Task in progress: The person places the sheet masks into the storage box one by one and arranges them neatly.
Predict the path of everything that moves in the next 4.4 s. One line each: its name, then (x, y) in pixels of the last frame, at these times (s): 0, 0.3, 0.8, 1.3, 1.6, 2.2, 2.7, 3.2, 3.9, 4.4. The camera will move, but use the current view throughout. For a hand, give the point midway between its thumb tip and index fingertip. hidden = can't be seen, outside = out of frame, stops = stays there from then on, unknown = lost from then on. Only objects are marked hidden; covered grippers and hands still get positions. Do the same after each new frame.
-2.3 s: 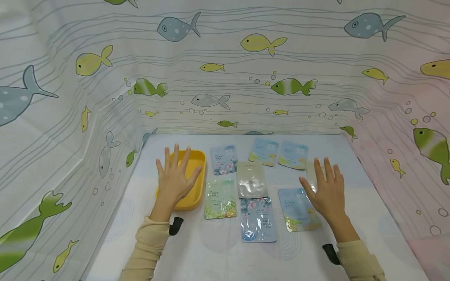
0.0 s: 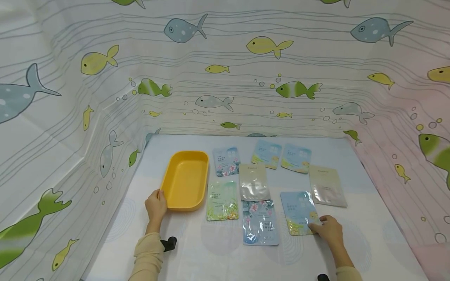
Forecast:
light blue and yellow sheet mask packet: (301, 213) (299, 213) (296, 197) (268, 181) (254, 180) (233, 177) (212, 177) (197, 179) (185, 185) (184, 188)
right hand: (314, 224) (314, 227) (314, 211) (286, 192) (271, 188) (249, 183) (226, 180) (207, 182) (193, 192) (190, 193)

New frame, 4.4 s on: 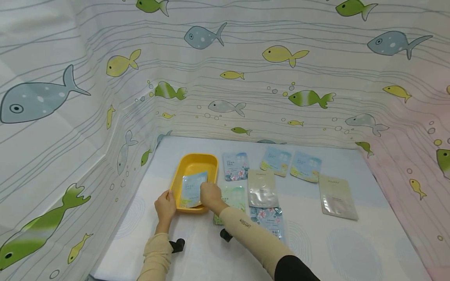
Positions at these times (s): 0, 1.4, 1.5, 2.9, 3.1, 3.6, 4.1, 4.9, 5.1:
right hand: (200, 195) (213, 191) (217, 192) (265, 197) (270, 198) (288, 198) (305, 200) (342, 203) (353, 204)

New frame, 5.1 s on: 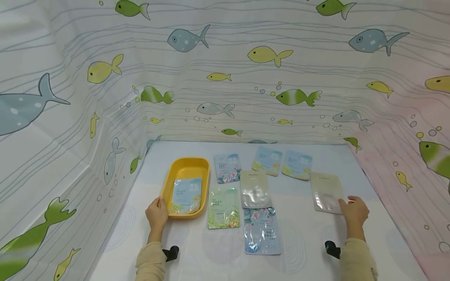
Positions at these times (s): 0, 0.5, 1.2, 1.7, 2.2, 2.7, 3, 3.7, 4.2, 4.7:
beige sheet mask packet: (328, 193) (328, 192) (328, 193) (327, 193) (328, 191) (315, 182) (303, 181) (268, 176) (252, 174) (236, 170)
right hand: (343, 200) (341, 206) (342, 214) (335, 215) (338, 212) (326, 204) (314, 202) (281, 195) (265, 190) (249, 183)

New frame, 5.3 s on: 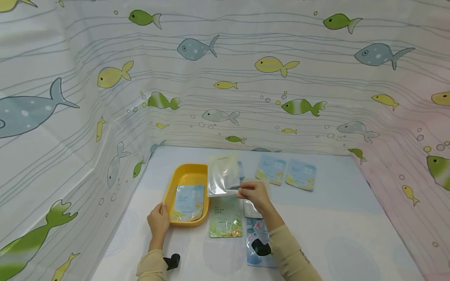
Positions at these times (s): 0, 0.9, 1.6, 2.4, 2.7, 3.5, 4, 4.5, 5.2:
beige sheet mask packet: (224, 176) (198, 188) (191, 198) (189, 199) stops
right hand: (235, 189) (208, 200) (199, 207) (196, 212) (195, 211) (194, 211) (197, 213) (225, 207) (277, 213)

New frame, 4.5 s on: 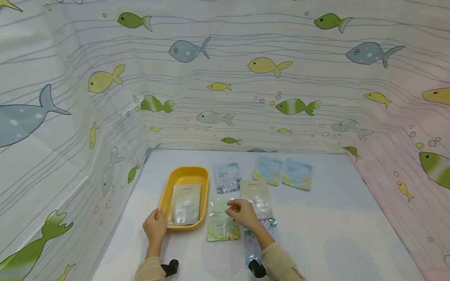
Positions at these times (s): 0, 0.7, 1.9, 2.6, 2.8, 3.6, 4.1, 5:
blue floral sheet mask packet: (257, 243) (257, 243) (262, 241) (262, 241) (262, 241) (263, 229) (254, 217) (228, 198)
right hand: (222, 209) (274, 214) (270, 225) (270, 226) (270, 226) (273, 214) (265, 201) (241, 183)

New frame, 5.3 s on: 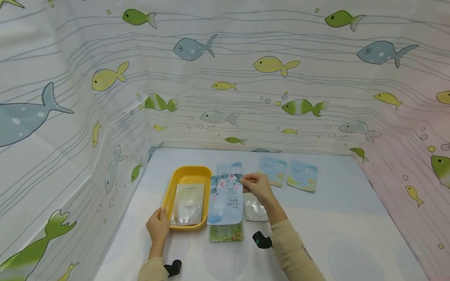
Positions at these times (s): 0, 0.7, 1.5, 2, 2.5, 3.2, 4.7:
blue floral sheet mask packet: (226, 200) (204, 201) (198, 204) (193, 206) (190, 206) stops
right hand: (237, 181) (214, 183) (205, 189) (201, 192) (198, 195) (200, 196) (250, 198)

